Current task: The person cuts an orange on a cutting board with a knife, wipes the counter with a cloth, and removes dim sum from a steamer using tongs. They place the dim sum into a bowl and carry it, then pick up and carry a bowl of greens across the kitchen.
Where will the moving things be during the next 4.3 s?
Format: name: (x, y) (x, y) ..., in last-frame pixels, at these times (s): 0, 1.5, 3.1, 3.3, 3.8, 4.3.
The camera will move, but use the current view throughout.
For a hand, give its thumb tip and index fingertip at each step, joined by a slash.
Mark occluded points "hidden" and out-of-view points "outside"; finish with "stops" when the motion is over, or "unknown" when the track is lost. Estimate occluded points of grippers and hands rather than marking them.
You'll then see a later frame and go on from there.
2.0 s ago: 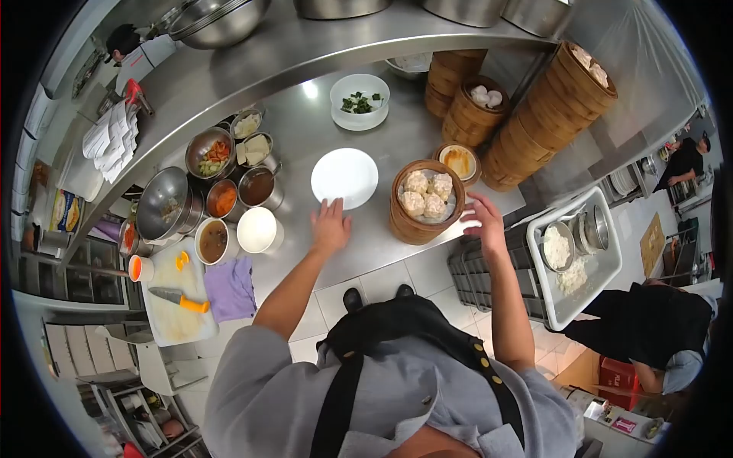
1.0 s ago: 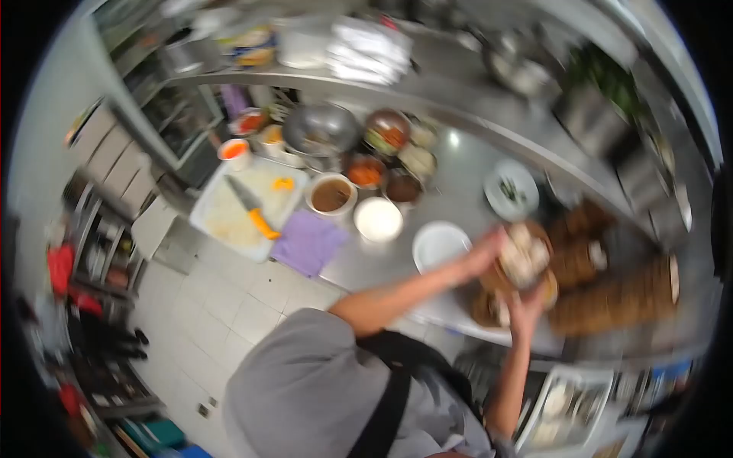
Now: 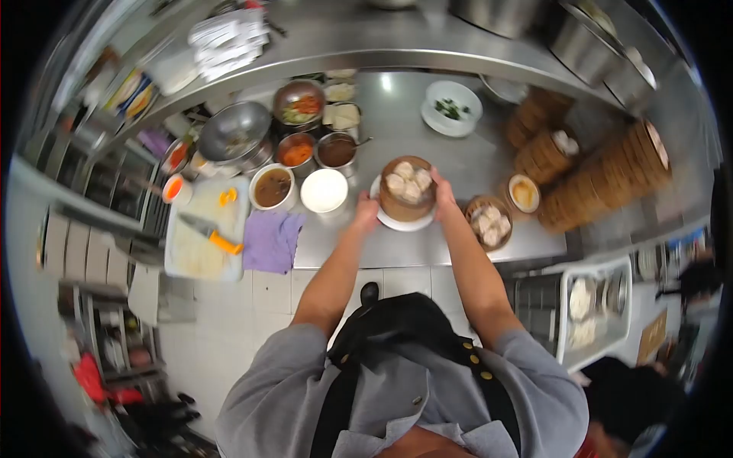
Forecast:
white plate: (404, 213) outside hidden hidden hidden hidden
bamboo dim sum steamer: (408, 189) outside hidden hidden hidden hidden
left hand: (378, 195)/(376, 194) outside outside (214, 457)/(214, 449) (237, 390)/(237, 378) (278, 260)/(276, 245)
right hand: (434, 168)/(425, 175) outside (254, 456)/(258, 453) (257, 457)/(261, 455) (299, 426)/(304, 419) (343, 401)/(342, 394)

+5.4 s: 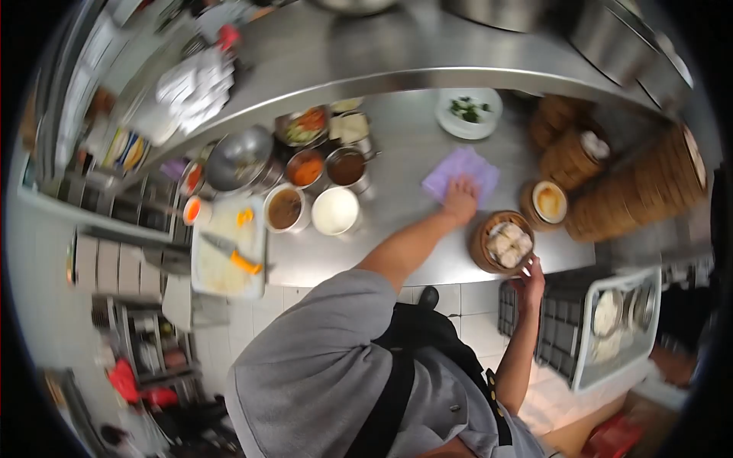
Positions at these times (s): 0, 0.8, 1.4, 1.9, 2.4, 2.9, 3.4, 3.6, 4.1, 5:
bamboo dim sum steamer: (505, 243) (485, 229) (484, 226) (478, 200) (422, 170) (488, 222) (483, 228) stops
purple cloth: (460, 177) (370, 249) stops
white paper bowl: (336, 212) (373, 218) (427, 243) (418, 213) (426, 208) (415, 198) stops
translucent steamer liner: hidden hidden hidden hidden hidden hidden hidden hidden (419, 200) (482, 233)
left hand: (469, 200)/(472, 185) (363, 253)/(369, 244) (403, 243)/(398, 243) (400, 211)/(396, 211) (407, 205)/(409, 203) (394, 207)/(392, 195) (425, 209)/(423, 197) (424, 208)/(422, 199) (417, 190)/(420, 191) (470, 224)/(486, 216)
right hand: (539, 261)/(533, 255) (499, 244)/(499, 247) (502, 239)/(506, 241) (494, 218)/(514, 201) (452, 194)/(434, 153) (503, 238)/(505, 234) (493, 249)/(509, 241) (474, 260)/(494, 245) (438, 253)/(456, 228) (499, 241)/(502, 235)

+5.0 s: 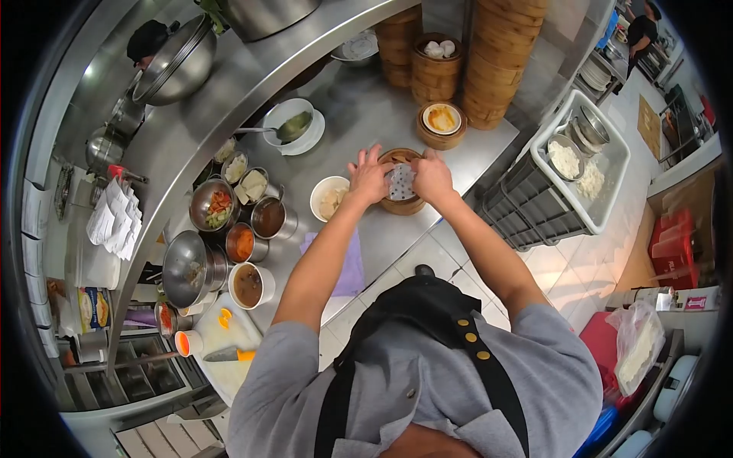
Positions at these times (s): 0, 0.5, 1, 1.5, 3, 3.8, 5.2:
bamboo dim sum steamer: (401, 180) (400, 178) (457, 173) (442, 181) stops
bamboo dim sum steamer: (401, 204) (401, 204) (401, 187) (387, 217) (444, 158) stops
translucent steamer liner: (401, 181) (399, 181) (457, 174) (440, 171) hidden hidden hidden
translucent steamer liner: hidden hidden hidden hidden hidden (327, 192) (425, 156)
left hand: (386, 183)/(394, 167) (372, 196)/(364, 182) (383, 196)/(374, 198) (365, 221)/(362, 227) (340, 209)/(332, 196) (324, 193)/(322, 191) (423, 144)/(426, 134)
right hand: (417, 174)/(416, 168) (420, 167)/(426, 156) (474, 169)/(481, 163) (403, 197)/(401, 175) (462, 152)/(468, 158) (457, 147)/(472, 146) (438, 149)/(431, 124)

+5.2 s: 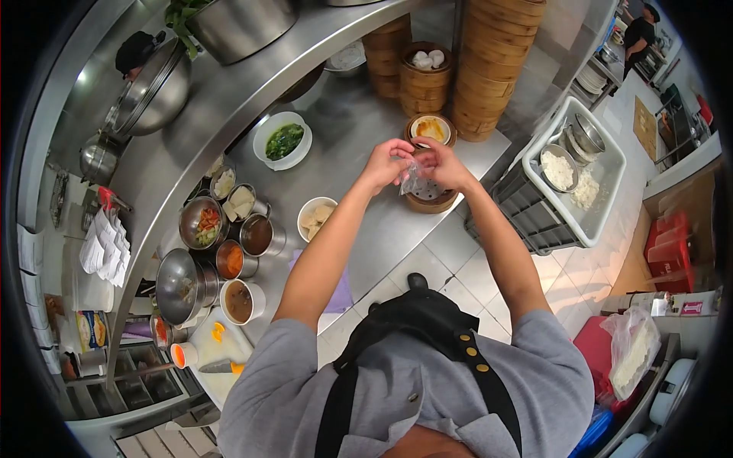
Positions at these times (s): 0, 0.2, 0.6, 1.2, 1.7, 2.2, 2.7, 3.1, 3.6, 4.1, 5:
bamboo dim sum steamer: (429, 200) (429, 200) (429, 200) (429, 200) (429, 200) (429, 200) (429, 200) (432, 199) (435, 199) (469, 179) (462, 170)
bamboo dim sum steamer: (428, 183) (428, 183) (428, 183) (428, 183) (427, 179) (430, 180) (430, 180) (432, 179) (439, 179) (475, 159) (468, 151)
translucent steamer liner: (411, 175) (417, 177) (431, 180) (429, 179) (423, 177) (429, 179) (428, 180) (431, 179) (438, 178) (476, 158) (467, 152)
left hand: (409, 163)/(412, 152) (406, 162)/(409, 154) (415, 189)/(421, 172) (414, 183)/(415, 167) (409, 176)/(399, 161) (419, 182)/(415, 165) (415, 166)/(406, 157) (408, 167)/(407, 166) (419, 162)/(416, 167) (432, 162)/(430, 139) (408, 48)/(407, 50)
right hand: (424, 168)/(417, 142) (430, 175)/(424, 156) (446, 170)/(444, 159) (444, 172)/(437, 162) (435, 166)/(431, 160) (438, 171)/(437, 164) (433, 173)/(430, 163) (463, 164)/(456, 164) (470, 169)/(459, 180) (506, 160)/(496, 162) (450, 292)/(447, 304)

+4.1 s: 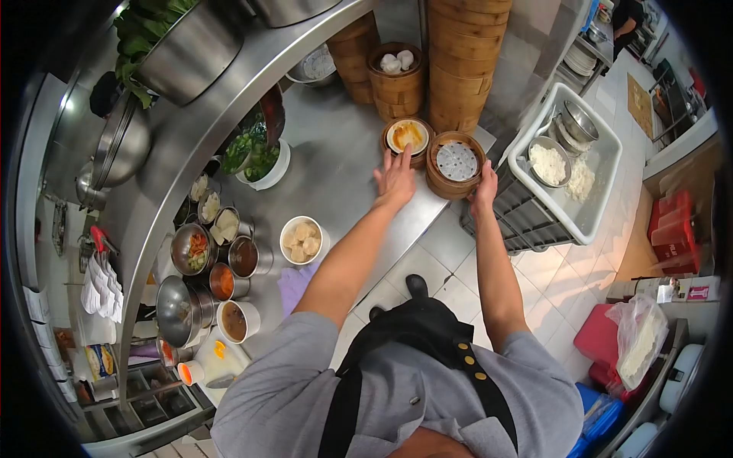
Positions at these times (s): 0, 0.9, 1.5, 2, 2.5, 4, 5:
bamboo steamer with white dumplings: (396, 66) (395, 58) (396, 68) (396, 66) (395, 51) (394, 62) (396, 68)
left hand: (409, 172)/(405, 147) (374, 53)/(374, 54) (375, 63)/(370, 67) (364, 55)/(365, 67) (361, 42)/(366, 52) (361, 54)/(377, 60) (291, 268)/(279, 257)
right hand: (489, 160)/(479, 163) (442, 298)/(441, 309) (440, 309)/(443, 306) (415, 79)/(423, 88) (414, 47)/(417, 63) (414, 59)/(405, 63) (307, 236)/(306, 220)

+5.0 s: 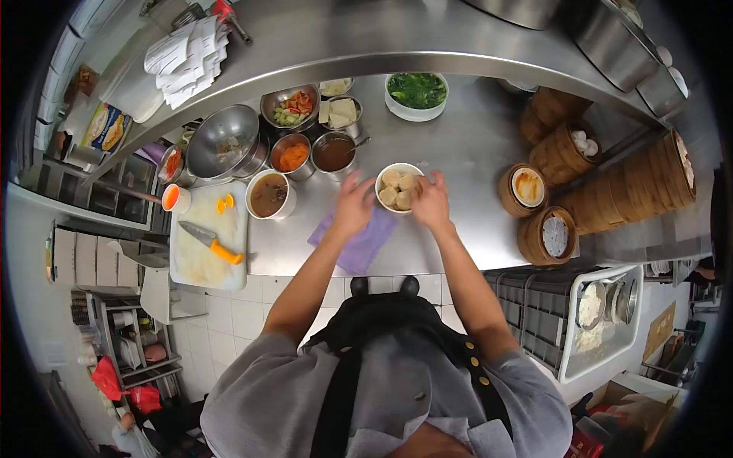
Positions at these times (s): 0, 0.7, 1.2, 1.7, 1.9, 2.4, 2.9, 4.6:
purple cloth: (357, 238) (357, 238) (357, 238) (400, 255) (468, 221) (361, 217) stops
white paper bowl: (400, 188) (383, 199) (377, 194) (375, 191) (336, 219) (282, 261) (263, 388) outside
left hand: (375, 202)/(373, 184) (382, 210)/(382, 188) (380, 193)/(382, 176) (355, 192)/(357, 186) (324, 225)/(328, 218) (282, 275)/(286, 276) (284, 375)/(288, 375) outside
right hand: (412, 191)/(421, 177) (389, 209)/(397, 183) (405, 208)/(399, 202) (388, 275)/(387, 253) (439, 226)/(450, 207) (388, 182)/(385, 172) (292, 315)/(289, 310) outside

